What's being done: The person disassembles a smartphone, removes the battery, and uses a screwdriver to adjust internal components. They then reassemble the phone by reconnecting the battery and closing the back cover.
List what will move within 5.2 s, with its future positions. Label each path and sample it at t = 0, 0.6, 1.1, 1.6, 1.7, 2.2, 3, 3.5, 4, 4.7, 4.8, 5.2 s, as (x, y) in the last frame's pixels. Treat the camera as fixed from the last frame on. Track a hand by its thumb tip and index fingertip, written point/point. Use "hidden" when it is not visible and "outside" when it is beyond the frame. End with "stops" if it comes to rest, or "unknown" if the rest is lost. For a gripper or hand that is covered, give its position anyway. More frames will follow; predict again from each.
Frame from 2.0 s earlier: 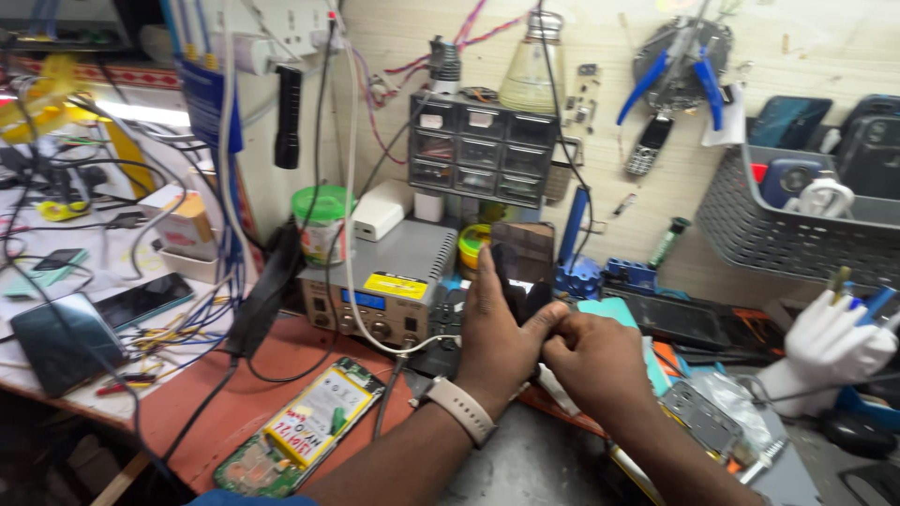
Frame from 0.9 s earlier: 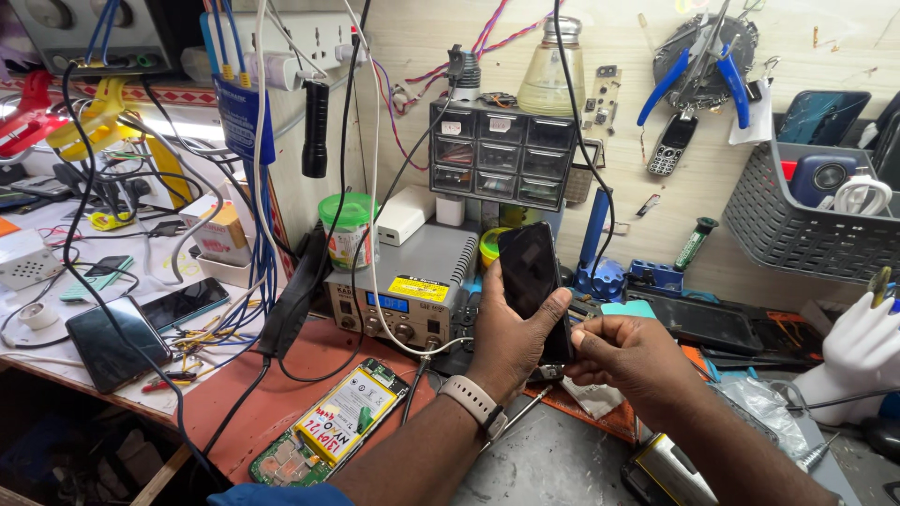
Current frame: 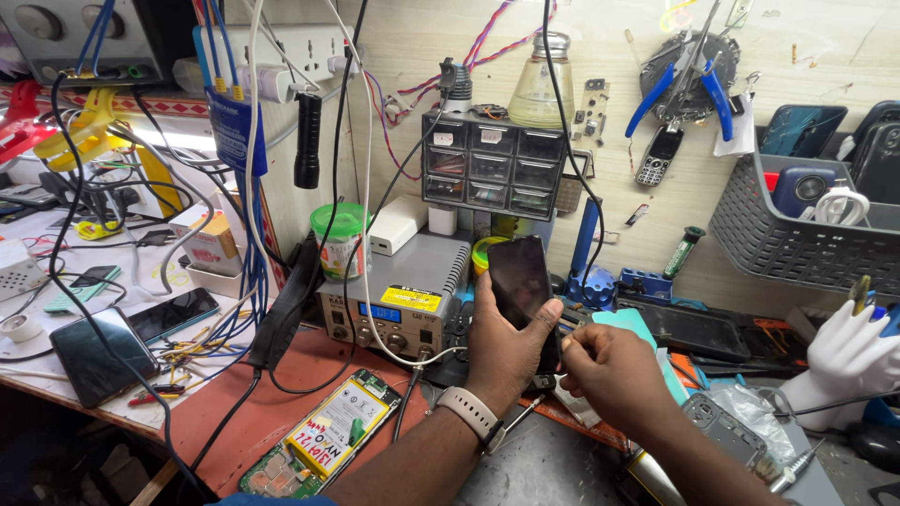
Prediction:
smartphone body with orange flex cable: (523, 292) (522, 288) (523, 290) (522, 297) (520, 296) (518, 314) (512, 316) (535, 363) (544, 339) (542, 360) (539, 361) (530, 362)
small SIM card tray: hidden hidden hidden hidden hidden (562, 324) (555, 304) (424, 275) (414, 277) stops
left hand: (560, 304)/(486, 267) (560, 309)/(480, 269) (564, 314)/(482, 274) (561, 311)/(487, 274) (556, 310)/(487, 272) (550, 311)/(489, 271) (540, 311)/(488, 283) (547, 319)/(495, 287) (556, 304)/(563, 339) (561, 325)/(564, 364) (562, 325)/(561, 364) (553, 316)/(555, 351)
right hand: (563, 341)/(562, 358) (564, 341)/(569, 354) (563, 341)/(575, 355) (566, 346)/(566, 335) (566, 342)/(562, 330) (563, 354)/(552, 348) (572, 294)/(561, 296) (419, 260)/(423, 266) (568, 340)/(582, 308) (571, 347)/(571, 327) (567, 349)/(569, 330) (548, 375)/(546, 357)

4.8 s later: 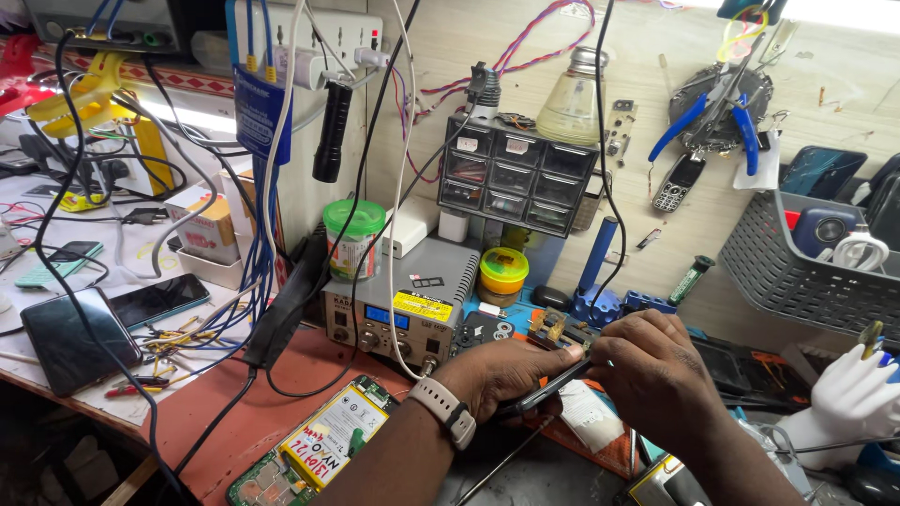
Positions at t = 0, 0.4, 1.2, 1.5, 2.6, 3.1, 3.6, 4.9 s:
smartphone body with orange flex cable: (555, 382) (548, 383) (525, 398) (520, 404) (549, 388) (600, 338) (578, 356) (578, 407)
black plastic inner phone frame: hidden hidden hidden hidden hidden (601, 315) (591, 322) (568, 341)
left hand: (580, 346)/(575, 386) (571, 336)/(570, 372) (576, 350)/(564, 375) (580, 362)/(569, 375) (574, 331)/(567, 386) (536, 286)/(588, 359) (540, 293)/(610, 334) (589, 319)/(592, 347)
right hand: (589, 373)/(594, 354) (570, 399)/(572, 381) (529, 421)/(545, 399) (526, 417)/(539, 410) (560, 398)/(573, 373) (631, 322)/(640, 334) (616, 328)/(623, 337) (581, 361)/(571, 322)

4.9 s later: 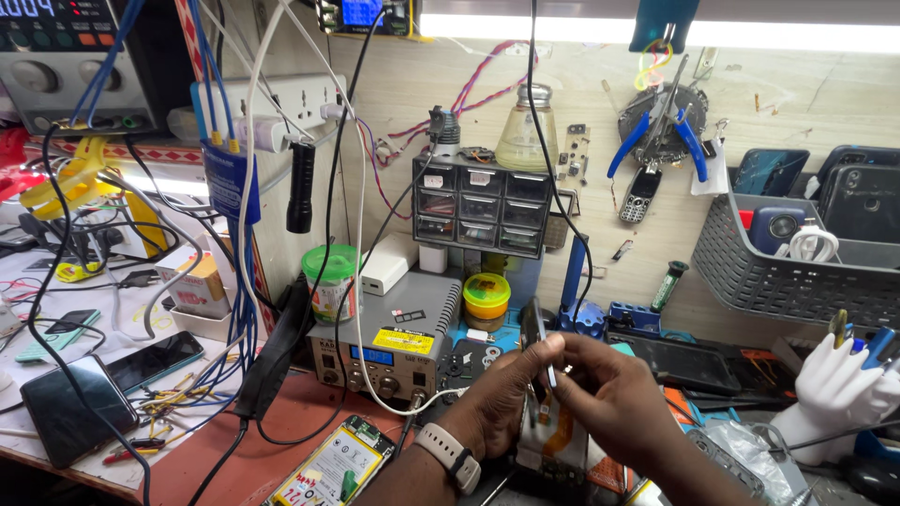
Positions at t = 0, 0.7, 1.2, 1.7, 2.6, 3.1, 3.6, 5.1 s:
smartphone body with orange flex cable: (555, 422) (563, 431) (561, 433) (557, 390) (628, 369) (574, 377) (520, 355) (524, 383)
black plastic inner phone frame: (539, 358) (539, 364) (539, 362) (508, 341) (518, 386) (517, 428) stops
white phone battery: (580, 439) (580, 439) (580, 439) (580, 439) (580, 439) (580, 439) (580, 439) (576, 345)
left hand: (555, 335)/(567, 361) (549, 339)/(577, 358) (550, 337)/(577, 364) (512, 317)/(556, 333) (500, 363)/(502, 339) (551, 352)/(523, 336) (508, 326)/(507, 319) (518, 353)/(512, 324)
right hand: (553, 376)/(541, 339) (554, 388)/(552, 358) (563, 377)/(562, 365) (566, 371)/(569, 362) (634, 331)/(608, 327) (592, 338)/(572, 337) (575, 434)/(599, 410) (600, 351)/(585, 350)

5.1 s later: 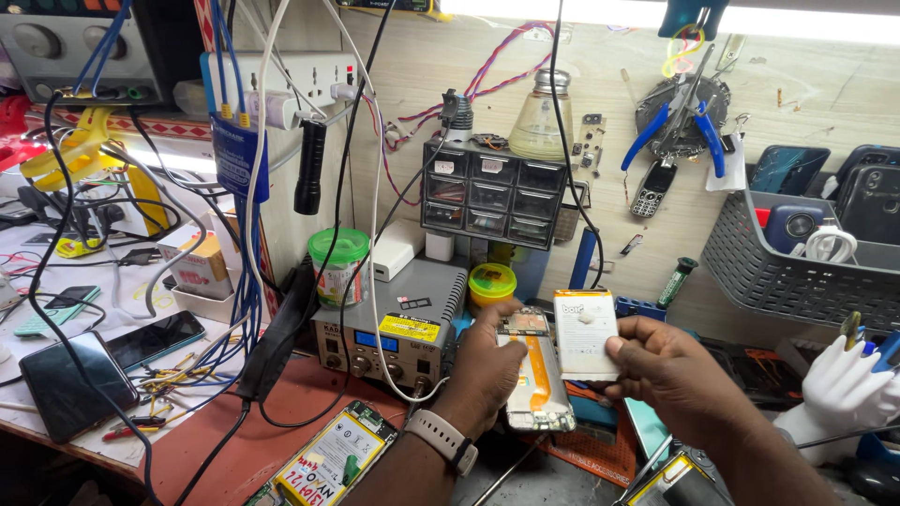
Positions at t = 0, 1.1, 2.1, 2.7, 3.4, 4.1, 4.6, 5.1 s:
smartphone body with orange flex cable: (533, 371) (533, 384) (545, 370) (541, 357) (551, 349) (575, 346) stops
white phone battery: (586, 335) (547, 326) (578, 329) (545, 365) (553, 363) (570, 367) stops
left hand: (529, 341)/(523, 312) (535, 321)/(538, 338) (502, 290)/(517, 285) (504, 296)/(501, 289) (544, 346)/(526, 300) (572, 358)/(558, 348) (572, 355)/(565, 342) (575, 353)/(570, 338)
right hand: (611, 341)/(595, 340) (604, 363)/(601, 355) (605, 337)/(593, 342) (566, 365)/(566, 362) (575, 360)/(570, 349) (600, 332)/(589, 329) (610, 332)/(593, 326) (613, 329)/(595, 325)

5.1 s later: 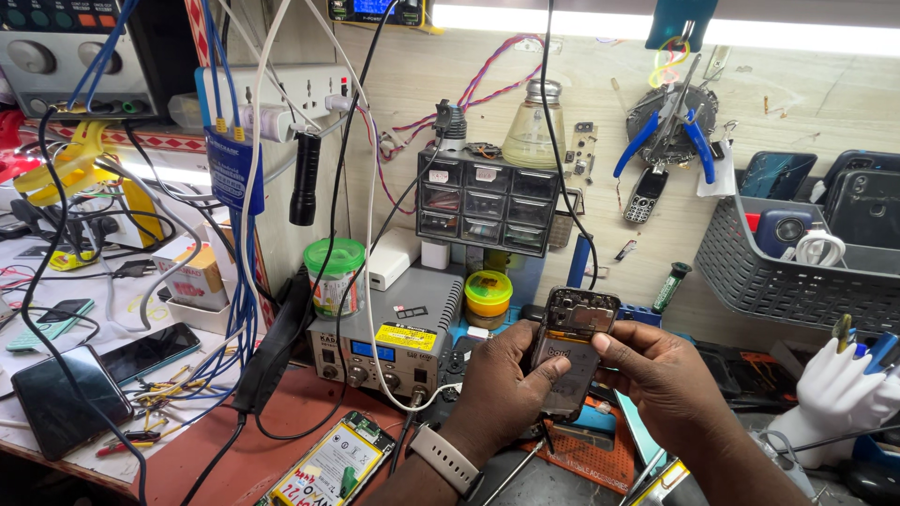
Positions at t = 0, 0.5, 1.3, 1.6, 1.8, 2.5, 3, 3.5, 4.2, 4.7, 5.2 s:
smartphone body with orange flex cable: (570, 351) (573, 361) (540, 348) (537, 351) (534, 351) (531, 325) (551, 350) (549, 351) (551, 353) (566, 336) (513, 347)
white phone battery: (564, 372) (572, 379) (542, 364) (541, 364) (540, 361) (540, 347) (550, 366) (546, 367) (549, 368) (566, 399) (559, 415)
left hand: (566, 363)/(561, 348) (571, 366)/(567, 352) (542, 343)/(539, 334) (539, 342)/(534, 330) (532, 339)/(522, 324) (514, 310)/(533, 311) (536, 325)/(560, 343) (539, 327)/(561, 340) (542, 332)/(559, 341) (556, 349)/(556, 348) (517, 315)/(517, 333)
right hand: (603, 338)/(586, 334) (602, 335)/(591, 338) (561, 363)/(571, 350) (548, 369)/(562, 351) (527, 393)/(557, 343) (561, 361)/(549, 341) (577, 352)/(575, 342) (580, 349)/(576, 345) (578, 350)/(583, 346) (589, 351)/(580, 354) (568, 384)/(573, 360)

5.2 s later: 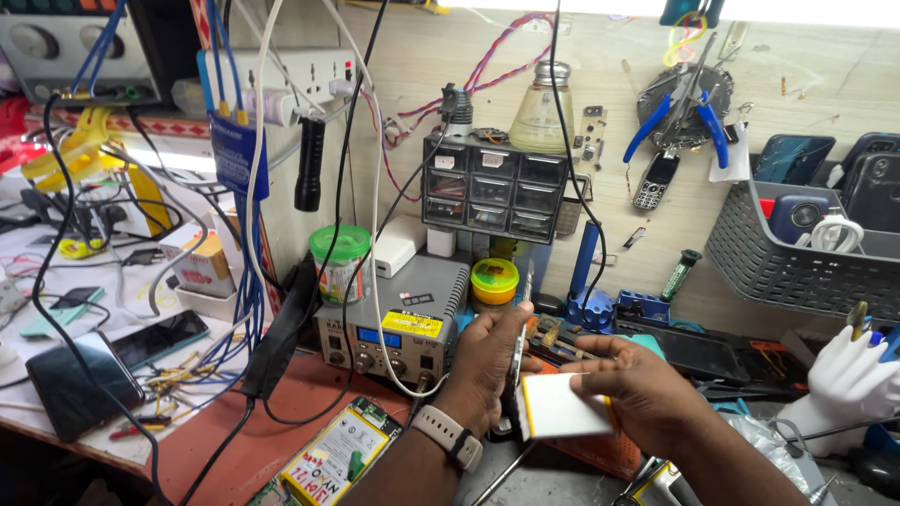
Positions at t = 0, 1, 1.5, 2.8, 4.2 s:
smartphone body with orange flex cable: (520, 337) (539, 328) (560, 371) stops
white phone battery: (567, 405) (601, 453) stops
left hand: (525, 305)/(524, 324) (514, 302)/(558, 318) (561, 344)/(586, 342) (526, 309)/(596, 338) (543, 331)/(576, 346)
right hand: (576, 374)/(582, 350) (580, 348)/(580, 339) (604, 331)/(606, 308) (589, 346)/(590, 304) (584, 345)/(586, 311)

